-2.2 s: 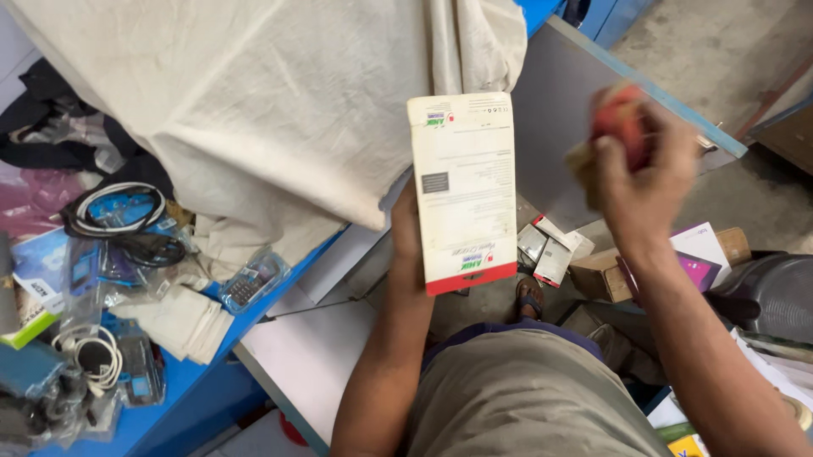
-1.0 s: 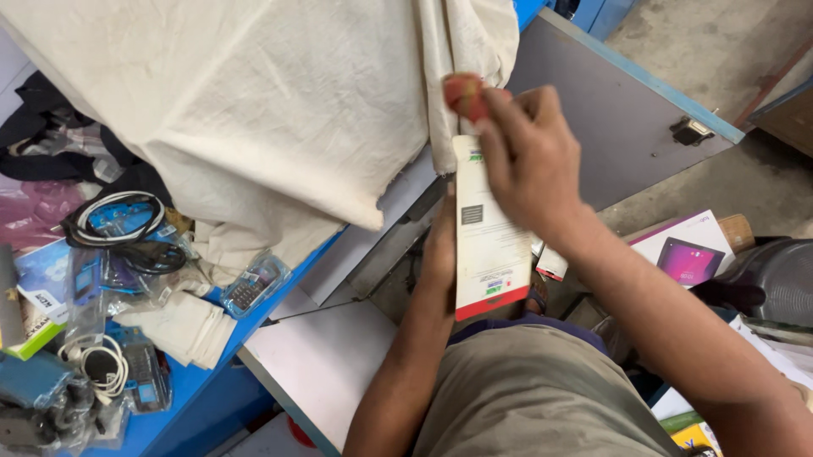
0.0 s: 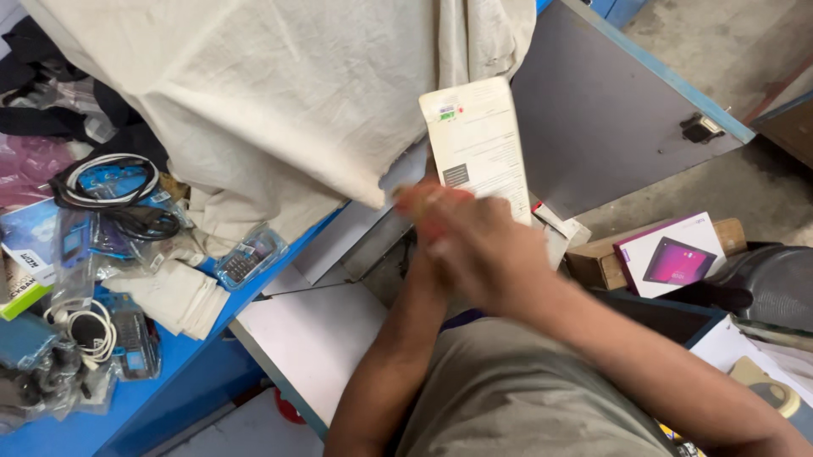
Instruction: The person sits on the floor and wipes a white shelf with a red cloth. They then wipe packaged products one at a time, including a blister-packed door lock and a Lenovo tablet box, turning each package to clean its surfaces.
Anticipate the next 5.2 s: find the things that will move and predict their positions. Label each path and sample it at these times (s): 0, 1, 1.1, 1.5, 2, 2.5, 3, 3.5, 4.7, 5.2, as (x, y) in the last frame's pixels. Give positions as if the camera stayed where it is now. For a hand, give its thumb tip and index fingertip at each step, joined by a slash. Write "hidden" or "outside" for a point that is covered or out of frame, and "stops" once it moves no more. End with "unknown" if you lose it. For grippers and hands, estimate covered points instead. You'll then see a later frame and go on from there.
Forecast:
red blister pack with white back: (480, 175) (495, 209) (492, 204) (483, 218) (483, 213) (424, 196) (444, 198) (460, 225) (431, 225) (423, 243)
red cloth: (429, 207) (522, 129) (533, 136) (501, 169) (461, 203) (491, 233) (460, 246) (445, 208) (509, 165) (409, 273)
left hand: (420, 162)/(463, 141) (459, 178)/(479, 151) (450, 177)/(482, 157) (463, 177)/(490, 156) (446, 182)/(490, 187) (385, 158)/(442, 146) (407, 158)/(473, 149) (429, 174)/(480, 182) (397, 215)/(441, 180) (384, 235)/(416, 219)
right hand: (474, 220)/(470, 181) (521, 157)/(528, 126) (540, 148)/(541, 120) (505, 189)/(510, 158) (474, 230)/(472, 195) (488, 255)/(476, 231) (461, 272)/(444, 249) (464, 233)/(448, 206) (510, 172)/(508, 159) (429, 294)/(410, 269)

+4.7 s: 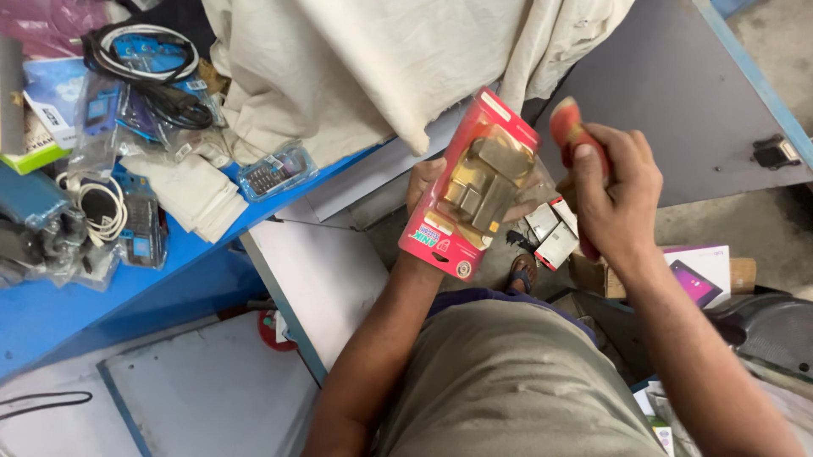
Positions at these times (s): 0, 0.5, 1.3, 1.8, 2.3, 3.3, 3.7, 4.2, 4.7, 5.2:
red blister pack with white back: (474, 185) (458, 204) (416, 265) (434, 254) (466, 239) (524, 225) (521, 244) (551, 225) (587, 198) (550, 160)
red cloth: (575, 142) (441, 228) (426, 177) (491, 218) (524, 201) (601, 214) (578, 265) (607, 248) (627, 131) (659, 108)
left hand: (443, 166)/(497, 142) (420, 185)/(458, 176) (389, 273)/(389, 234) (398, 240)/(415, 239) (444, 218)/(438, 197) (525, 185)/(539, 175) (524, 194)/(535, 206) (537, 149)/(584, 173) (579, 140)/(621, 151) (526, 121)/(588, 123)
right hand: (575, 150)/(576, 136) (456, 254)/(444, 224) (426, 186)/(425, 175) (462, 239)/(464, 217) (498, 218)/(500, 200) (573, 210)/(589, 200) (549, 269)/(561, 256) (587, 257)/(603, 235) (648, 151)/(652, 123) (662, 125)/(670, 106)

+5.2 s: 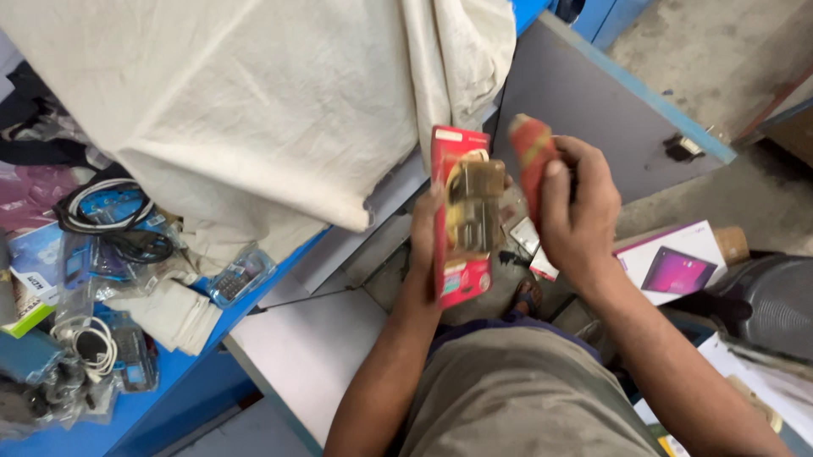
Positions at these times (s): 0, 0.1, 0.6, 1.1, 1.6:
red blister pack with white back: (464, 213) (471, 218) (486, 253) (535, 250) (533, 245)
red cloth: (533, 155) (447, 204) (575, 260) (566, 262) (552, 239)
left hand: (434, 186)/(487, 175) (435, 187)/(489, 179) (503, 231)/(480, 205) (571, 243)/(511, 203) (539, 202)/(539, 207)
right hand: (540, 169)/(542, 151) (493, 215)/(494, 194) (591, 248)/(581, 255) (546, 268)/(556, 254) (553, 257)/(552, 235)

